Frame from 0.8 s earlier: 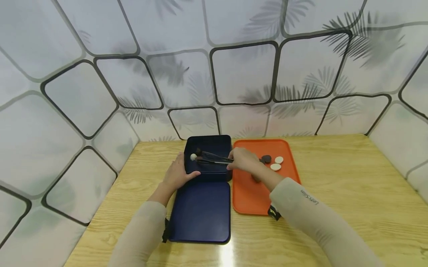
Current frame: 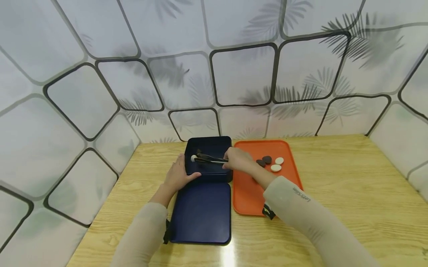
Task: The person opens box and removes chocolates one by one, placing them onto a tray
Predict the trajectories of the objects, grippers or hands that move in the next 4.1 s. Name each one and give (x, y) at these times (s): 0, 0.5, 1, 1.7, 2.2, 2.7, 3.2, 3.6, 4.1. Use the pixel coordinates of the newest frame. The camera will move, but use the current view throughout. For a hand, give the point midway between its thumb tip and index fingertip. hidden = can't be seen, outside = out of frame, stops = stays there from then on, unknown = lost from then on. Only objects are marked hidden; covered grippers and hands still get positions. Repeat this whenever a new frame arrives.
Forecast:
metal tongs: (217, 160) (223, 156) (235, 156) (260, 163) (283, 171) (308, 178) (309, 176) (306, 169) (286, 165)
brown chocolate piece: (199, 158) (201, 153) (212, 150) (237, 159) (257, 166) (279, 172) (278, 176) stops
right hand: (223, 164) (231, 163) (244, 164) (274, 172) (297, 180) (319, 188) (322, 187) (321, 181) (298, 176)

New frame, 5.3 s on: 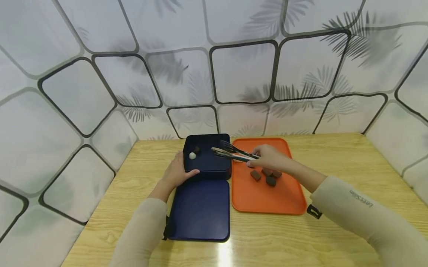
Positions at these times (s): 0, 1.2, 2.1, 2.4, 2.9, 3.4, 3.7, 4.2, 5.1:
metal tongs: (239, 154) (213, 155) (213, 153) (215, 149) (219, 148) (230, 152) (244, 154) (272, 155) (294, 159)
dark round chocolate: (197, 149) (197, 149) (198, 146) (201, 143) (202, 138) (210, 141) (223, 143) (251, 147) (271, 151)
right hand: (248, 162) (214, 164) (216, 163) (220, 158) (226, 157) (240, 165) (255, 165) (281, 166) (302, 170)

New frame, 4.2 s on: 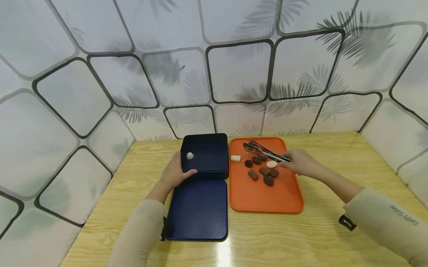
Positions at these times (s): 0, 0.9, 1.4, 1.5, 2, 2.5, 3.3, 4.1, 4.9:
metal tongs: (270, 154) (291, 157) (294, 152) (292, 151) (278, 150) (258, 150) (221, 153) (208, 156) (205, 157)
dark round chocolate: (249, 145) (268, 149) stops
right hand: (279, 164) (300, 168) (301, 164) (299, 163) (286, 159) (267, 161) (230, 161) (212, 162) (210, 161)

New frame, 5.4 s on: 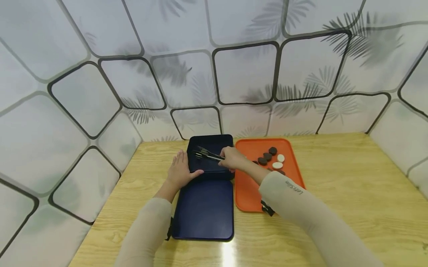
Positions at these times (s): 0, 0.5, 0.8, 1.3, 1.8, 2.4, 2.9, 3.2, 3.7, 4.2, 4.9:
metal tongs: (214, 156) (216, 154) (221, 154) (235, 156) (260, 161) (265, 169) (267, 172) (267, 171) (279, 162) (291, 159) (324, 164)
white round chocolate: (199, 154) (198, 149) (199, 148) (209, 150) (233, 154) (241, 164) (245, 169) stops
right hand: (220, 162) (224, 160) (230, 160) (247, 165) (272, 169) (278, 176) (278, 179) (279, 178) (290, 172) (301, 172) (333, 176)

